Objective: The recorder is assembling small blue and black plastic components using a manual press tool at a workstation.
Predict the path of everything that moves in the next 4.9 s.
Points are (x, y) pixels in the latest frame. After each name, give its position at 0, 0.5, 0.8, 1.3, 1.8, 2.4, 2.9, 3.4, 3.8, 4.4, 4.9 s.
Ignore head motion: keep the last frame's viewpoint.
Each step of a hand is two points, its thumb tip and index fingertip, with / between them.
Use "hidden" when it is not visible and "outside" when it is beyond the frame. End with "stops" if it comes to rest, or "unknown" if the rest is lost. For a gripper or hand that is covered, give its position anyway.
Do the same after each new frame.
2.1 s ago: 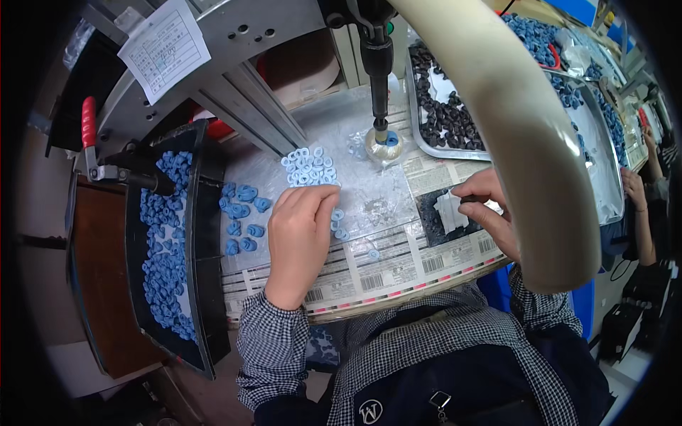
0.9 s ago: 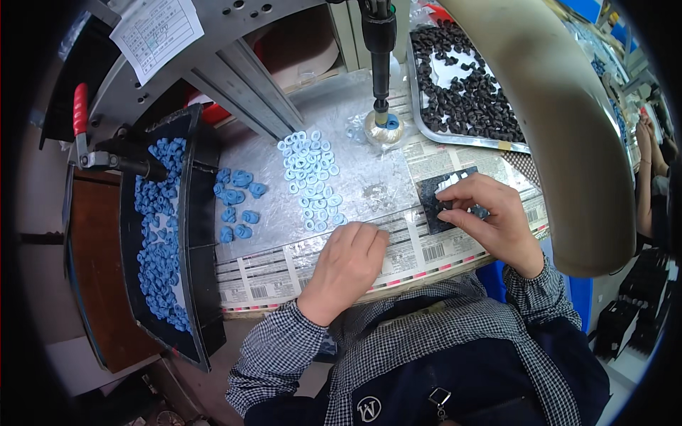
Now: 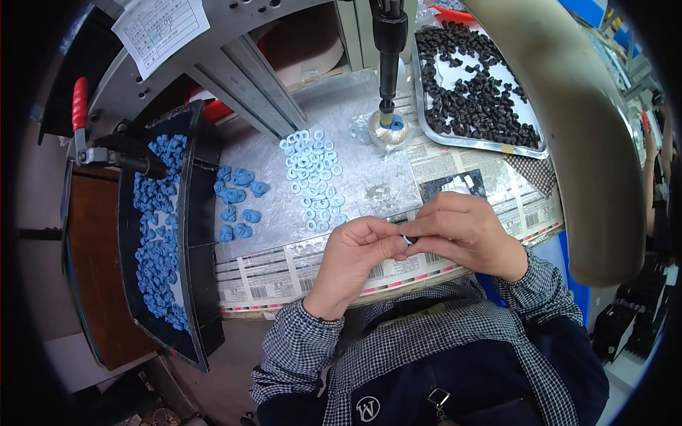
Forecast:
cream press lever handle: (571, 109) (571, 109) (571, 109) (571, 109) (571, 109) (571, 109) (571, 109) (470, 68) hidden hidden hidden
blue plastic body: hidden hidden hidden (282, 191) (373, 216) (404, 213) (405, 217) (400, 185) (395, 160) (389, 127) (400, 121)
small black plastic part: (411, 240) (413, 227) (463, 179) hidden hidden (418, 211) (414, 217) hidden hidden hidden hidden
pale blue ring: (406, 240) (407, 229) (458, 181) hidden hidden (411, 211) (409, 216) hidden hidden hidden hidden
left hand: (398, 242)/(402, 232) (397, 228)/(406, 223) (264, 190)/(259, 177) (282, 199)/(281, 183) (369, 227)/(374, 197) (404, 228)/(394, 196) (405, 228)/(394, 198) (448, 149)/(466, 119) unknown
right hand: (416, 247)/(407, 226) (417, 242)/(404, 217) (469, 192)/(465, 171) (476, 202)/(473, 186) (475, 202)/(473, 185) (422, 225)/(414, 197) (420, 229)/(415, 204) (508, 132)/(505, 108) (398, 135)/(388, 111) (570, 109)/(571, 88) unknown

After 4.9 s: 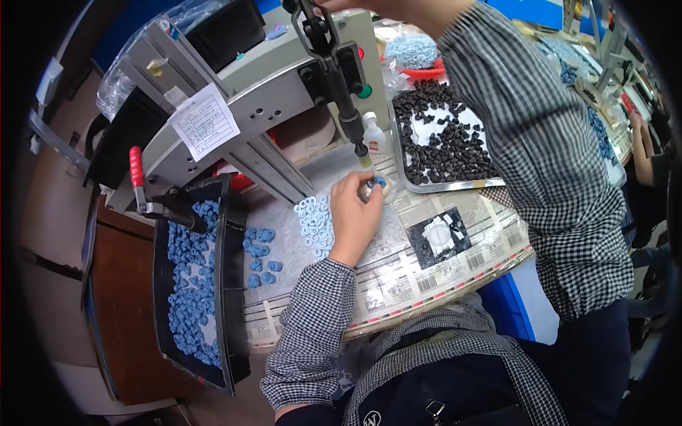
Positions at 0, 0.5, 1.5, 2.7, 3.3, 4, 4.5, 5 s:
cream press lever handle: hidden (325, 84) (452, 120) stops
blue plastic body: hidden hidden hidden hidden hidden (264, 235) (266, 237) (275, 247)
small black plastic part: hidden hidden hidden (394, 245) (394, 257) (396, 255) (432, 218) (440, 220)
pale blue ring: hidden hidden hidden (386, 253) (388, 259) (393, 257) (428, 220) hidden
left hand: (377, 188)/(369, 175) (378, 188)/(360, 170) (319, 246)/(316, 236) (380, 259)/(383, 246) (383, 263)/(372, 231) (389, 258)/(381, 237) (269, 238)/(261, 226) (280, 250)/(275, 237)
right hand: outside (373, 306)/(333, 201) (444, 137)/(438, 133) (399, 255)/(393, 238) (402, 264)/(392, 249) (404, 265)/(394, 248) (439, 227)/(433, 211) (443, 228)/(440, 214)

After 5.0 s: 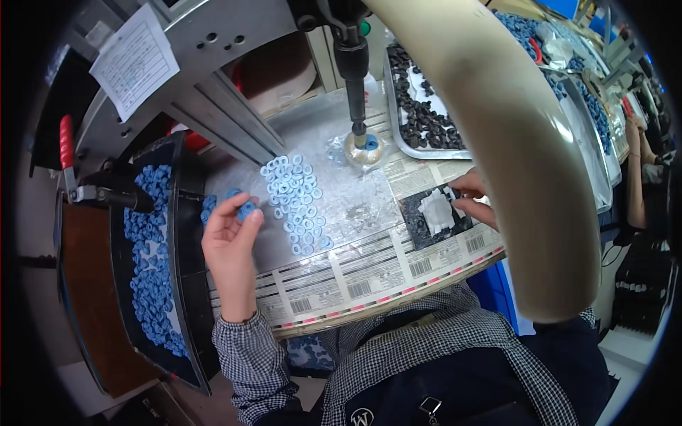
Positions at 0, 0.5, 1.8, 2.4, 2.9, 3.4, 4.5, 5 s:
blue plastic body: (247, 210) (357, 221) (405, 222) (365, 182) (288, 110) (380, 137) (380, 134) (385, 137)
small black plastic part: (457, 193) hidden (413, 222) hidden hidden hidden hidden hidden
left hand: (253, 212)/(248, 195) (347, 228)/(348, 205) (396, 229)/(392, 205) unknown
right hand: (459, 202)/(458, 186) (460, 214)/(463, 201) (413, 233)/(418, 211) (398, 144)/(390, 122) (552, 128)/(553, 114) (517, 10)/outside (504, 42)/(484, 29) (464, 119)/(460, 114)

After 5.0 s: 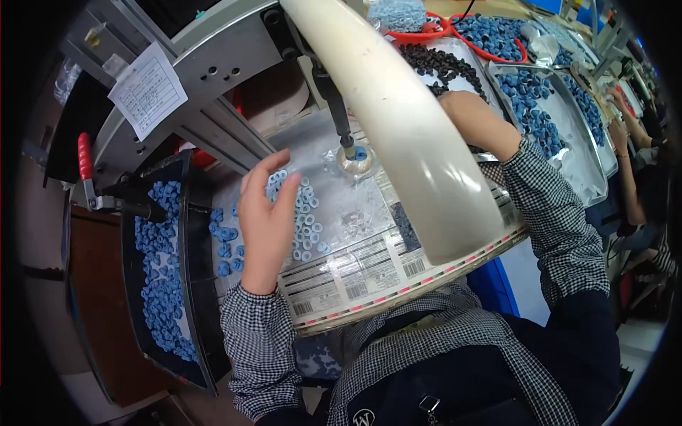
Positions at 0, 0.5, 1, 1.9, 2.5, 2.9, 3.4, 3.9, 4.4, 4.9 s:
blue plastic body: (238, 207) (238, 207) (238, 207) (238, 207) (238, 207) (238, 207) (236, 208) (293, 231) (380, 230) (381, 232)
small black plastic part: hidden hidden hidden (391, 211) (388, 216) (386, 220) (444, 181) (422, 203) (398, 226) (392, 232)
pale blue ring: hidden hidden hidden (385, 214) (384, 216) (381, 222) (439, 183) (417, 204) (392, 227) (387, 232)
left hand: (294, 180)/(283, 158) (312, 201)/(313, 195) (327, 214)/(329, 201) (381, 220)/(378, 205) (374, 221)/(369, 206) (370, 228)/(363, 213) (237, 211)/(226, 196) (298, 238)/(292, 218) (385, 240)/(375, 212) (387, 242)/(374, 210)
right hand: (439, 126)/(435, 122) (432, 123)/(428, 116) (437, 124)/(437, 117) (397, 220)/(390, 205) (393, 228)/(388, 206) (394, 232)/(385, 211) (444, 192)/(441, 173) (437, 219)/(437, 208) (405, 236)/(396, 214) (399, 241)/(393, 222)

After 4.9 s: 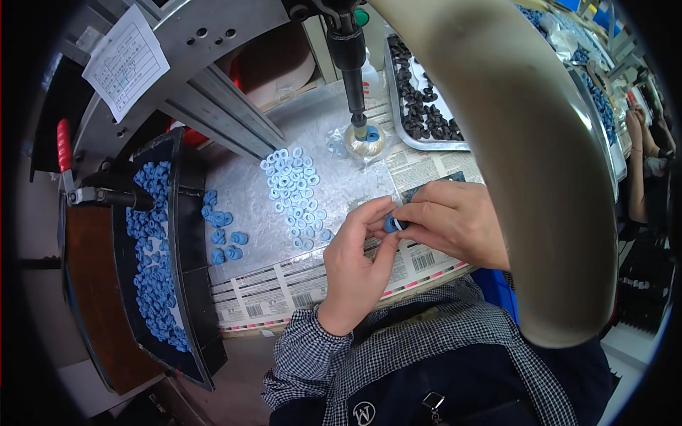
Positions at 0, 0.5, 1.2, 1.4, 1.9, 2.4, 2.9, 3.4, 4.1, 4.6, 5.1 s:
cream press lever handle: (526, 138) (526, 138) hidden hidden hidden hidden hidden (422, 84) stops
blue plastic body: (371, 134) (371, 134) (348, 131) (450, 111) hidden hidden hidden hidden hidden hidden hidden
blue plastic body: (391, 224) (389, 213) outside hidden (364, 134) (373, 133) stops
pale blue ring: (396, 224) (398, 209) hidden hidden hidden hidden hidden hidden hidden hidden hidden
small black plastic part: hidden hidden hidden hidden hidden hidden hidden hidden hidden (463, 193) (407, 212)
pale blue ring: hidden hidden hidden hidden hidden hidden hidden hidden hidden (344, 206) (399, 214)
right hand: (411, 235)/(405, 214) (423, 223)/(418, 195) (353, 145)/(344, 130) (446, 118)/(446, 99) (536, 76)/(533, 47) unknown

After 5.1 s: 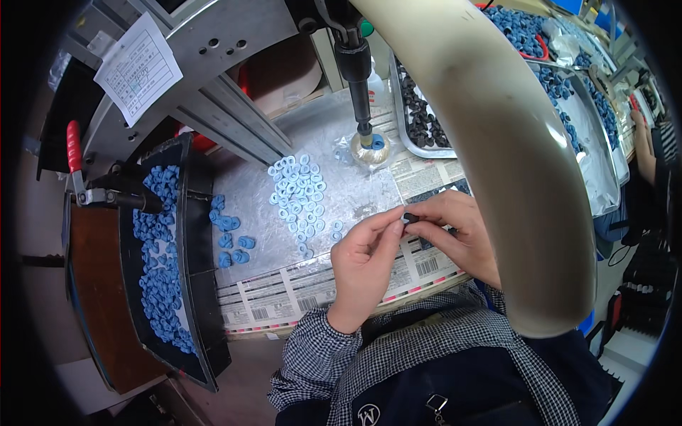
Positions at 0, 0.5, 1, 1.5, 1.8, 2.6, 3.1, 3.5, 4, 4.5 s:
blue plastic body: (376, 142) (376, 142) (376, 142) (376, 142) (376, 142) (376, 142) (376, 142) (376, 142) (371, 146) (565, 123)
blue plastic body: (246, 242) (246, 242) (247, 243) (342, 237) (361, 234) (398, 236) (402, 242) (396, 221) (349, 170) (289, 110)
small black plastic part: (411, 218) (418, 225) (463, 181) (466, 193) (453, 203) (411, 230) (413, 239) (392, 210) hidden hidden
pale blue ring: (404, 220) (412, 226) (458, 183) (461, 195) (448, 204) (406, 231) (407, 241) (390, 214) hidden hidden
left hand: (398, 226)/(399, 210) (401, 233)/(405, 221) (246, 245)/(240, 234) (322, 244)/(334, 220) (352, 242)/(357, 218) (388, 242)/(388, 225) (397, 254)/(390, 237) (393, 234)/(392, 193) unknown
right hand: (415, 230)/(411, 208) (422, 236)/(414, 215) (465, 192)/(460, 174) (470, 202)/(468, 184) (458, 214)/(459, 200) (416, 240)/(410, 218) (417, 252)/(410, 228) (471, 205)/(466, 176) (378, 152)/(373, 126) (563, 132)/(565, 119)

